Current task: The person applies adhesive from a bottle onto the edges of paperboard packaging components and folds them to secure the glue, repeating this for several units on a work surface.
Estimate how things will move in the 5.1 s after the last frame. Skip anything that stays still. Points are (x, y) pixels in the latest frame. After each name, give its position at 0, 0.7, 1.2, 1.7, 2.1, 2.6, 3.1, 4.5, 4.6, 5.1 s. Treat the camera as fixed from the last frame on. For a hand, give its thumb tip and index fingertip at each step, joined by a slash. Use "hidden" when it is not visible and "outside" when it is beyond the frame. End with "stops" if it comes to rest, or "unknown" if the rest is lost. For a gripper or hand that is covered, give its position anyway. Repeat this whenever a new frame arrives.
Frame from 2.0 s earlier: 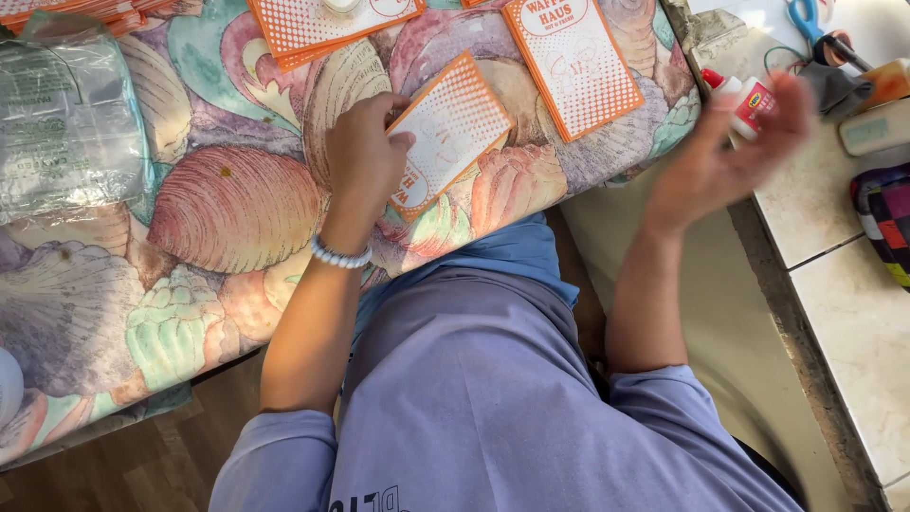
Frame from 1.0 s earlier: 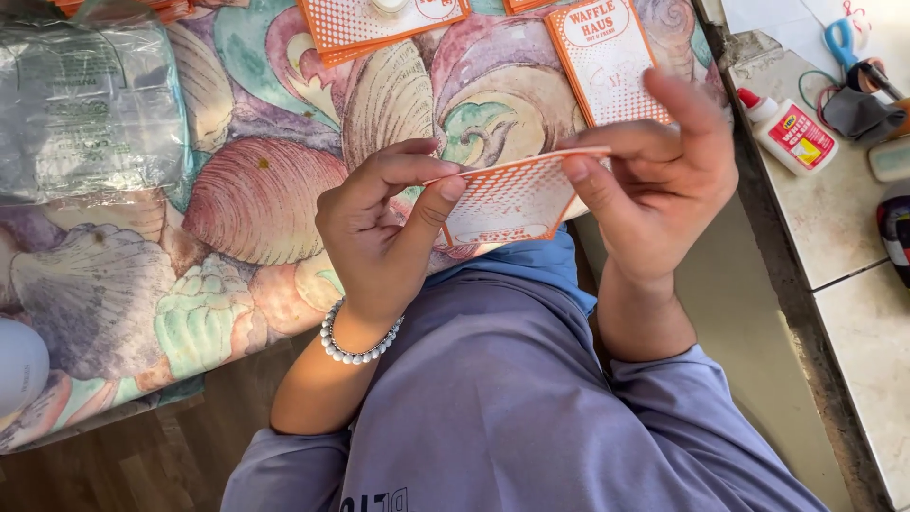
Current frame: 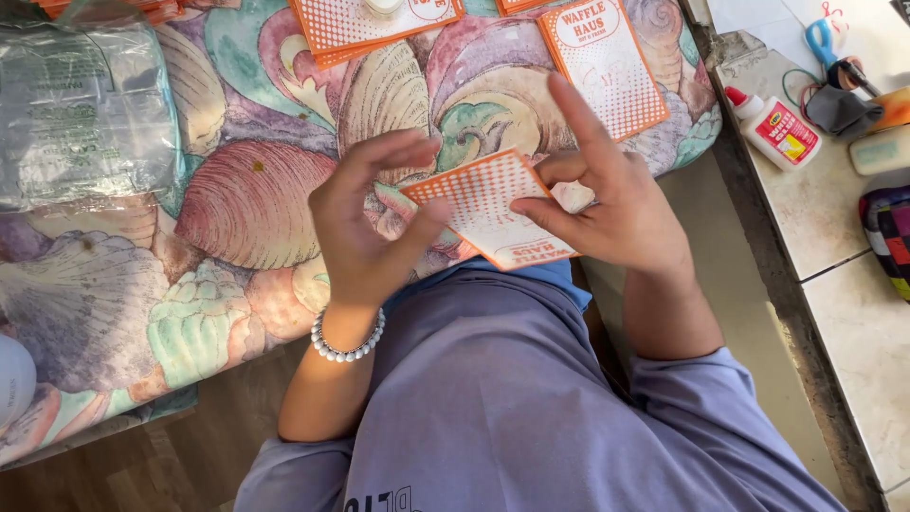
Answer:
orange and white waffle wrapper: (491, 209) (520, 184) (526, 179) (520, 179) (483, 181) (473, 183) (481, 177) (615, 58) (644, 40) hidden
small stack of waffle wrappers: (604, 68) (604, 68) (604, 68) (604, 68) (604, 68) (604, 68) (604, 68) (607, 71) (603, 44) (656, 61)
left hand: (449, 199)/(425, 143) (423, 166)/(413, 161) (421, 169)/(414, 161) (414, 167)/(406, 162) (426, 206)/(429, 161) (450, 217)/(431, 166) (463, 219)/(432, 169) (599, 64)/(542, 11) (608, 58)/outside (614, 93)/(607, 50)
right hand: (517, 202)/(557, 86) (613, 149)/(704, 80) (609, 135)/(701, 67) (608, 131)/(672, 62) (518, 125)/(512, 105) (488, 170)/(482, 137) (594, 166)/(598, 146) (635, 56)/outside (657, 39)/outside (628, 73)/(656, 23)

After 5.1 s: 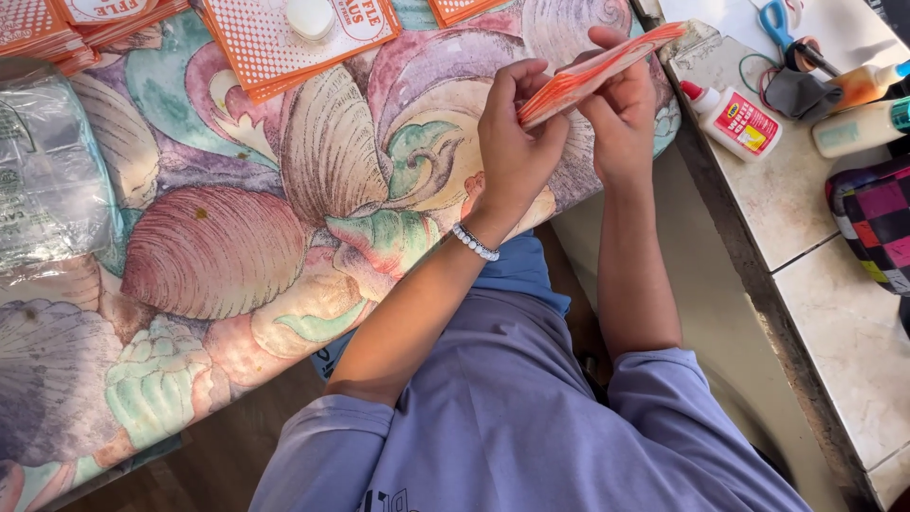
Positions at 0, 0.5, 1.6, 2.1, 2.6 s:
small stack of waffle wrappers: (597, 74) (589, 74) (516, 24) outside outside
thick stack of waffle wrappers: (300, 34) (300, 34) (300, 34) (300, 34) (278, 50)
left hand: (558, 109)/(545, 67) (553, 108)/(535, 74) (467, 37)/outside (229, 44)/(168, 13) (270, 104)/(256, 59)
right hand: (572, 86)/(594, 34) (563, 99)/(574, 60) (566, 8)/(587, 16) outside (305, 51)/(286, 1)

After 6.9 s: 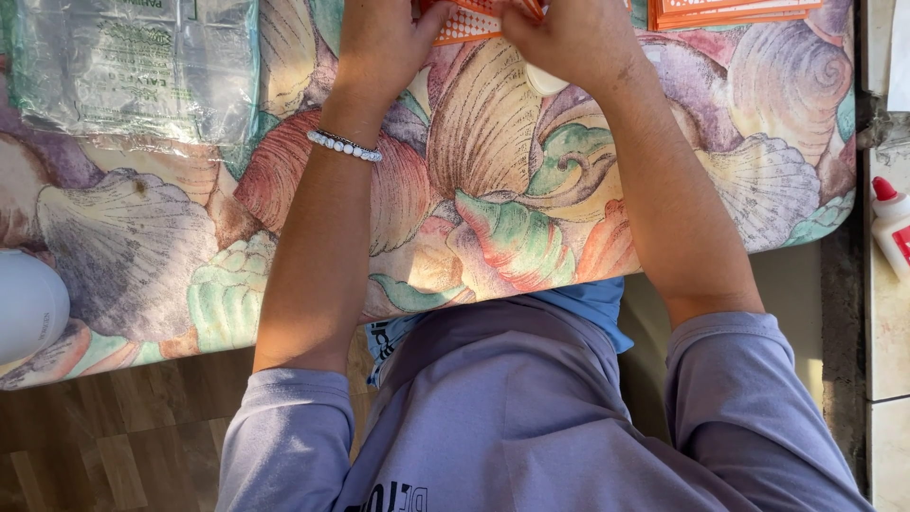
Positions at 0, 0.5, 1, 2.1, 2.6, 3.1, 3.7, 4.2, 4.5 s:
small white jar: (546, 78) (546, 78) (546, 78) (546, 78) (546, 78) outside stops
thick stack of waffle wrappers: (473, 18) (479, 14) (516, 9) stops
orange and white waffle wrapper: hidden hidden hidden (558, 224) (500, 238) (441, 178) (520, 174) (544, 139) (529, 134)
left hand: (450, 5)/outside (446, 7)/outside (514, 44)/outside (497, 243)/(494, 213) (436, 240)/(430, 229) (392, 214)/(390, 211) (437, 214)/(421, 175) (407, 201)/(366, 130) (416, 189)/(366, 115)

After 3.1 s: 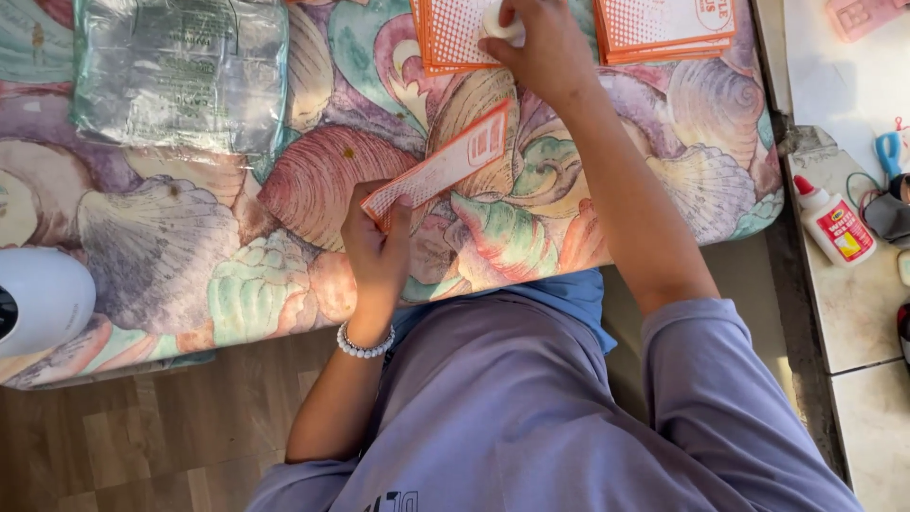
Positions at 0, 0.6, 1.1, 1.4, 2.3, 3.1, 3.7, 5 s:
orange and white waffle wrapper: (441, 166) (507, 162) (525, 140) (512, 139) (517, 142) (616, 135) (614, 134) (658, 118)
orange and white waffle wrapper: hidden hidden (424, 160) (415, 160) (420, 154) (410, 155) (401, 145) (387, 150)
orange and white waffle wrapper: hidden hidden hidden hidden hidden hidden (420, 141) (472, 141)
orange and white waffle wrapper: hidden hidden hidden hidden hidden (503, 144) (498, 142) (564, 140)
orange and white waffle wrapper: hidden hidden hidden hidden hidden (572, 94) (570, 94) (657, 91)
left hand: (399, 197)/(397, 197) (440, 193)/(424, 166) (410, 192)/(377, 130) (419, 180)/(378, 115) (491, 211)/(481, 149) (479, 222)/(469, 157) (475, 212)/(469, 145) (528, 226)/(554, 192)
right hand: (483, 43)/(512, 32) (508, 189)/(516, 175) (536, 151)/(540, 129) (537, 144)/(531, 109) (525, 152)/(552, 122) (499, 216)/(505, 159) (488, 211)/(502, 146) (606, 177)/(608, 145)

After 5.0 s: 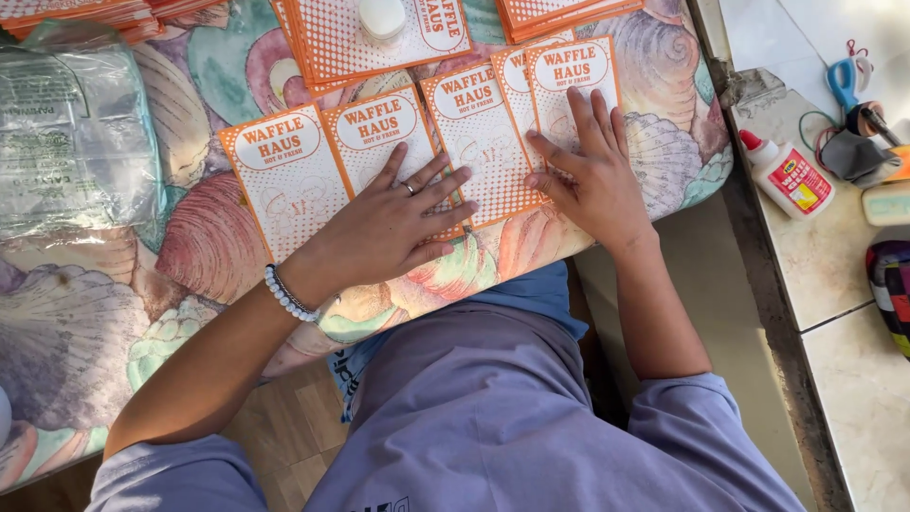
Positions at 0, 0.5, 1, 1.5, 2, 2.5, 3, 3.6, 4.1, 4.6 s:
white glue bottle with red tip: (789, 178) (789, 178) (789, 178) (789, 178) (789, 178) (789, 178) (789, 175) (781, 231) (773, 280) (697, 241)
orange and white waffle wrapper: (574, 102) (590, 103) (597, 132) (599, 150) (609, 157) (635, 148) stops
orange and white waffle wrapper: (481, 142) (481, 142) (484, 122) (485, 136) stops
left hand: (452, 249)/(474, 206) (456, 245)/(481, 211) (525, 234)/(554, 188) (548, 227)/(580, 185) (560, 239)/(569, 210) (554, 239)/(565, 211) (549, 243)/(566, 207) (546, 244)/(563, 208) (555, 248)/(567, 213) (558, 260)/(569, 219)
right hand: (531, 176)/(529, 139) (556, 165)/(572, 108) (589, 199)/(602, 150) (586, 234)/(585, 224) (689, 187)/(693, 191) (767, 194)/(814, 170) (772, 199)/(807, 165) unknown

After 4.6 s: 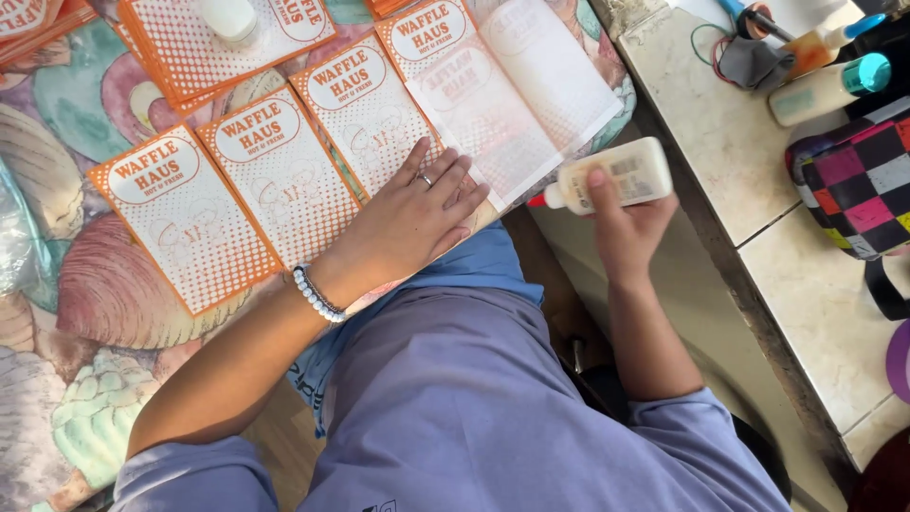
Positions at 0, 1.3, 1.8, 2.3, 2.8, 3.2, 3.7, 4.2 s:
white glue bottle with red tip: (611, 178) (588, 164) (617, 145) (623, 146) (633, 141) (637, 142) (685, 144) (680, 197)
left hand: (474, 226)/(478, 183) (483, 239)/(490, 197) (483, 239)/(490, 198) (478, 244)/(489, 196) (480, 245)/(490, 195) (480, 245)/(490, 195) (478, 221)/(490, 174) (467, 141)/(481, 108)
right hand: (590, 173)/(605, 165) (562, 156)/(587, 160) (594, 133)/(602, 133) (602, 140)/(648, 137) (612, 129)/(639, 130) (616, 128)/(645, 128) (675, 128)/(687, 142) (675, 182)/(671, 191)

